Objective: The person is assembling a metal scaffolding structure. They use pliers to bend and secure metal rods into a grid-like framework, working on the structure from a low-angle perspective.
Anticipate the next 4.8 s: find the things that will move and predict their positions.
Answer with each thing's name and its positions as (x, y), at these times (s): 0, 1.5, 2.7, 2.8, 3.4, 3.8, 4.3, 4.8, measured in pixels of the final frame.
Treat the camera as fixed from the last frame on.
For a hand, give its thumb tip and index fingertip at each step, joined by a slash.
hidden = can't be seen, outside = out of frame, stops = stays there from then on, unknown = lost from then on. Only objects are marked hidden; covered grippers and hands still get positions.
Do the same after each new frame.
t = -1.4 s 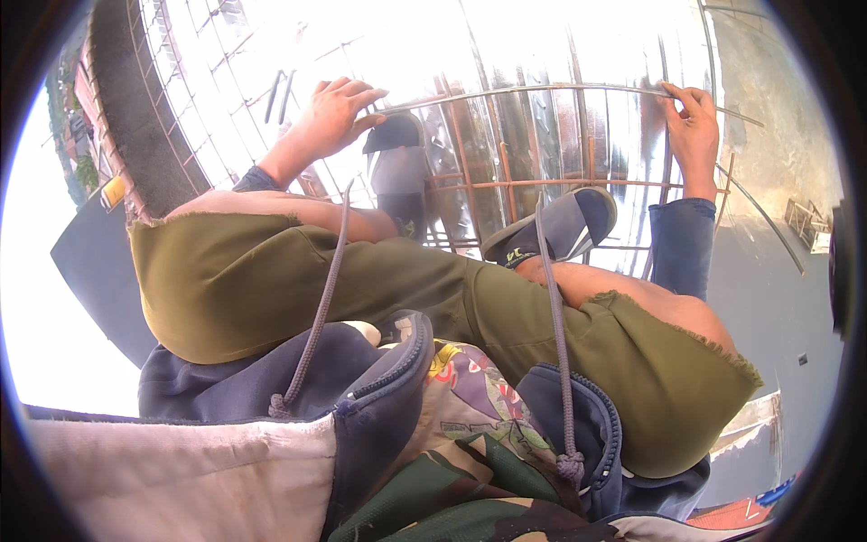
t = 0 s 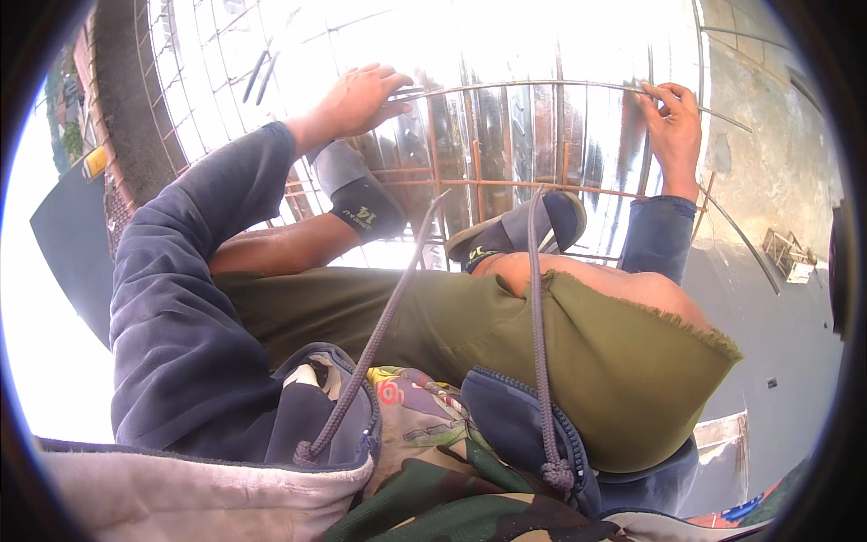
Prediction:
short thin rebar rod: (542, 83) (511, 89) (595, 105) (582, 98) (583, 95) (583, 90) (562, 92) (565, 81)
left hand: (407, 103)/(406, 82) (389, 97)/(394, 79) (574, 106)/(562, 91) (649, 111)/(642, 94) (653, 110)/(647, 97) (657, 104)/(650, 87) (633, 95)/(626, 83) (622, 94)/(618, 61)
right hand: (646, 98)/(648, 88) (635, 105)/(637, 95) (629, 117)/(634, 107) (618, 112)/(628, 104) (664, 226)/(666, 210) (660, 186)/(656, 177) (669, 180)/(666, 171) (670, 141)/(665, 131)

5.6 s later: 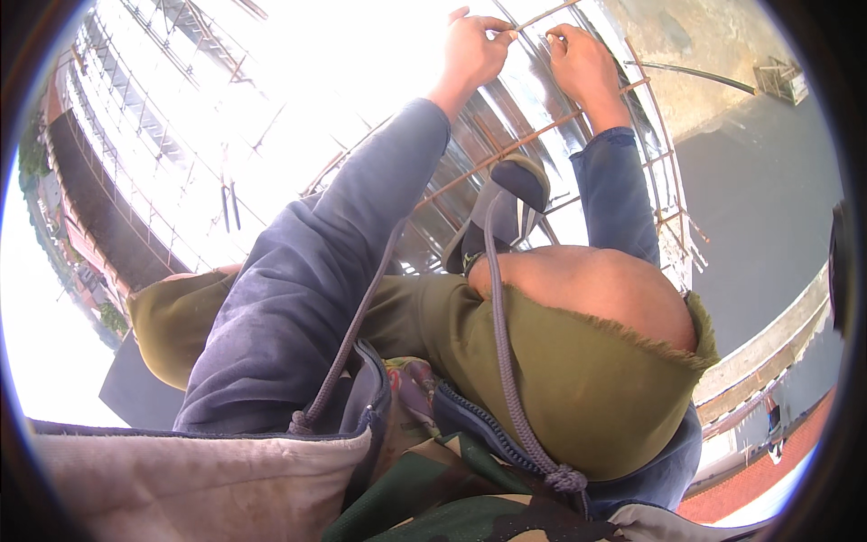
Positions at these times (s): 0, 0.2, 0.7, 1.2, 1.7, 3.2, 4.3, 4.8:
black pliers with orange bands: (228, 187) (228, 187) (228, 187) (228, 187) (228, 187) (439, 35) (526, 29) (553, 48)
short thin rebar rod: (440, 87) (443, 89) (434, 90) (433, 95) (435, 94) (419, 99) stops
left hand: (515, 36)/(509, 31) (523, 38)/(519, 31) (518, 38)/(517, 30) (513, 35)/(515, 28) (519, 32)/(520, 28) outside (561, 24)/(586, 34) (587, 47)/(605, 72)
right hand: (555, 38)/(553, 33) (545, 29)/(545, 23) (534, 42)/(538, 39) (535, 3)/(544, 3) (537, 15)/(546, 18) (419, 79)/(427, 61) (629, 67)/(638, 64) (627, 125)/(637, 111)

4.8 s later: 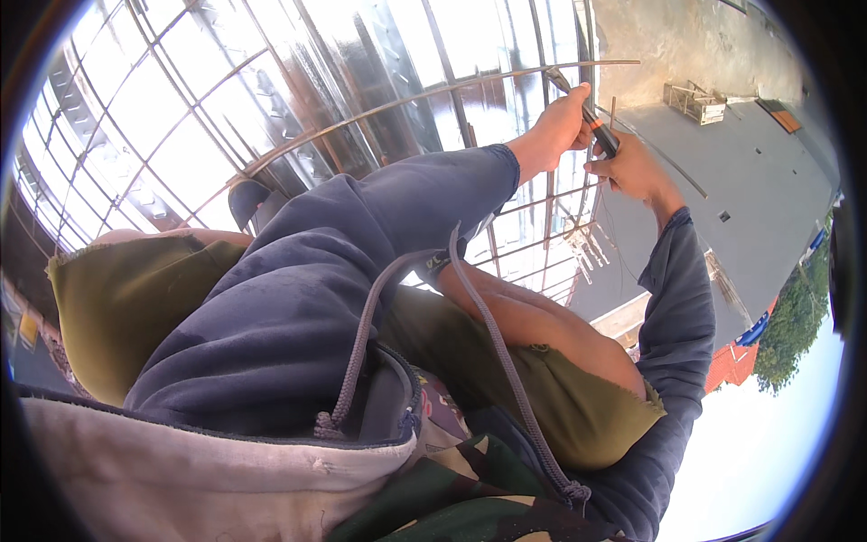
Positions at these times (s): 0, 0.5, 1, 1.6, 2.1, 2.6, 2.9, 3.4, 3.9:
black pliers with orange bands: (588, 114) (603, 128) (626, 86) (601, 106) (609, 104) (615, 95) (624, 105) stops
left hand: (585, 96)/(586, 117) (599, 130)/(603, 118) (614, 112)/(631, 84) (611, 126)/(625, 105) (617, 131)/(629, 110) (629, 120)/(626, 97) (630, 121)/(620, 110) (608, 112)/(617, 104) (608, 115)/(623, 100)
right hand: (593, 167)/(601, 156) (626, 159)/(628, 137) (649, 103)/(646, 91) (635, 148)/(640, 135) (638, 149)/(645, 127) (660, 114)/(660, 107) (659, 117)/(662, 121) (642, 130)/(656, 122) (646, 130)/(644, 111)

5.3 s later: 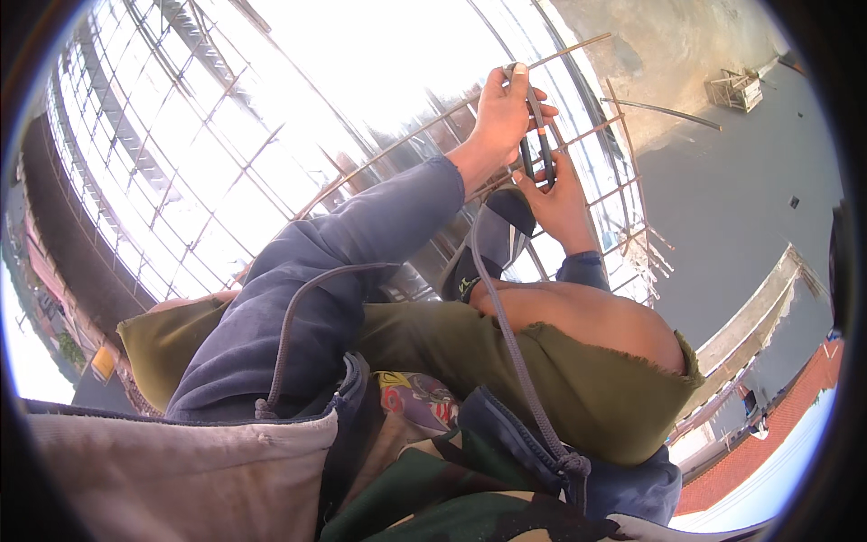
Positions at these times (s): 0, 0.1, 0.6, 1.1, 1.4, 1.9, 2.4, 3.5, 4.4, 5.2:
black pliers with orange bands: (532, 126) (513, 110) (479, 64) (539, 110) (511, 120) (506, 136) (515, 149) (515, 149) (515, 149) (611, 98)
left hand: (519, 65)/(528, 77) (481, 47)/(493, 57) outside/(452, 4) (525, 73)/(530, 88) (482, 95)/(485, 107) (502, 93)/(501, 97) (545, 28)/(535, 22) (553, 52)/(554, 45) (536, 111)/(528, 88) (567, 83)/(557, 53)
right hand: (522, 171)/(537, 161) (514, 167)/(541, 156) (527, 172)/(522, 178) (521, 145)/(534, 121) (510, 154)/(515, 133) (515, 131)/(512, 115) (557, 88)/(548, 85) (571, 41)/(574, 40) (592, 70)/(594, 68) (600, 113)/(597, 133)

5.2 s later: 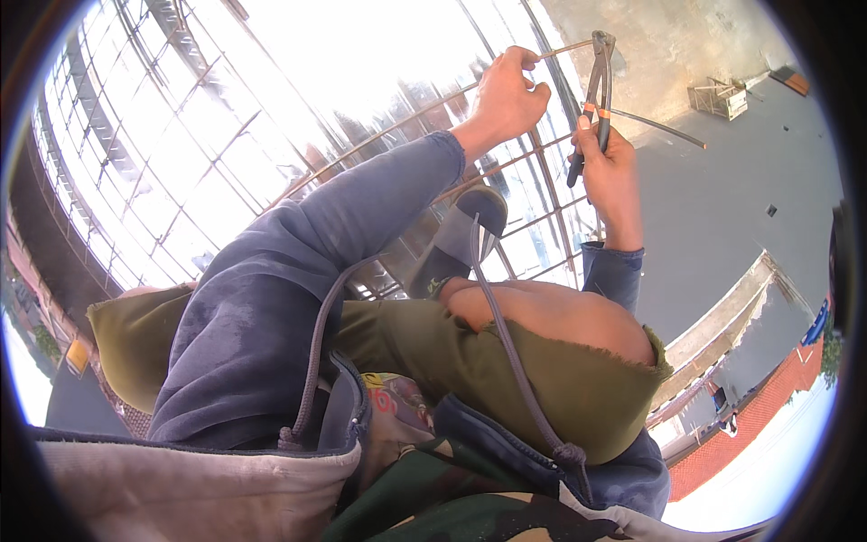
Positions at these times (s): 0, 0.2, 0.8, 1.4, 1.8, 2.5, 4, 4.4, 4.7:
black pliers with orange bands: (596, 106) (598, 74) (604, 84) (611, 100) (627, 72) (623, 78) (531, 162) (482, 158) (473, 170)
left hand: (551, 86)/(545, 55) (579, 86)/(555, 78) (580, 83)/(587, 84) (618, 112)/(628, 89) (632, 101)/(637, 86) (643, 94)/(645, 77) (520, 140)/(529, 149) (438, 153)/(432, 162) (424, 161)/(416, 171)
right hand: (583, 120)/(577, 139) (614, 113)/(621, 115) (636, 112)/(643, 102) (594, 127)/(613, 122) (652, 110)/(660, 88) (662, 97)/(658, 83) (515, 203)/(536, 216) (498, 183)/(487, 193) (502, 201)/(510, 222)

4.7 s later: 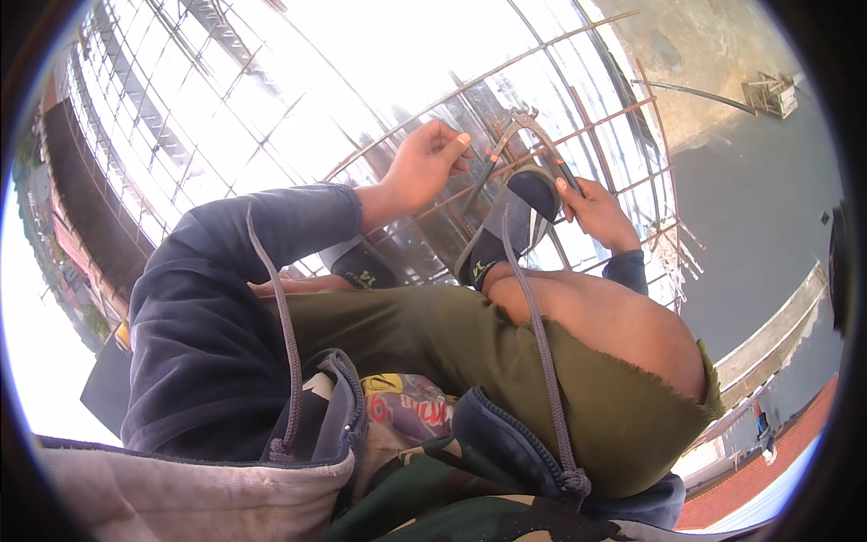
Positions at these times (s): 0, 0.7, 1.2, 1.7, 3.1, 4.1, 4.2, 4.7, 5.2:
black pliers with orange bands: (523, 149) (472, 149) stops
long rebar rod: hidden hidden (429, 41) (432, 36) hidden outside outside outside outside
left hand: (469, 136)/(462, 147) (441, 96)/(422, 99) (406, 33)/(416, 17) (414, 39)/(417, 31) (430, 38)/(424, 21) outside outside outside outside
right hand: (554, 180)/(563, 205) (559, 120)/(553, 112) (515, 98)/(506, 88) (536, 87)/(524, 82) (518, 94)/(511, 86) (616, 168)/(619, 164) (535, 93)/(545, 83) (430, 41)/(444, 37) (561, 108)/(568, 108)

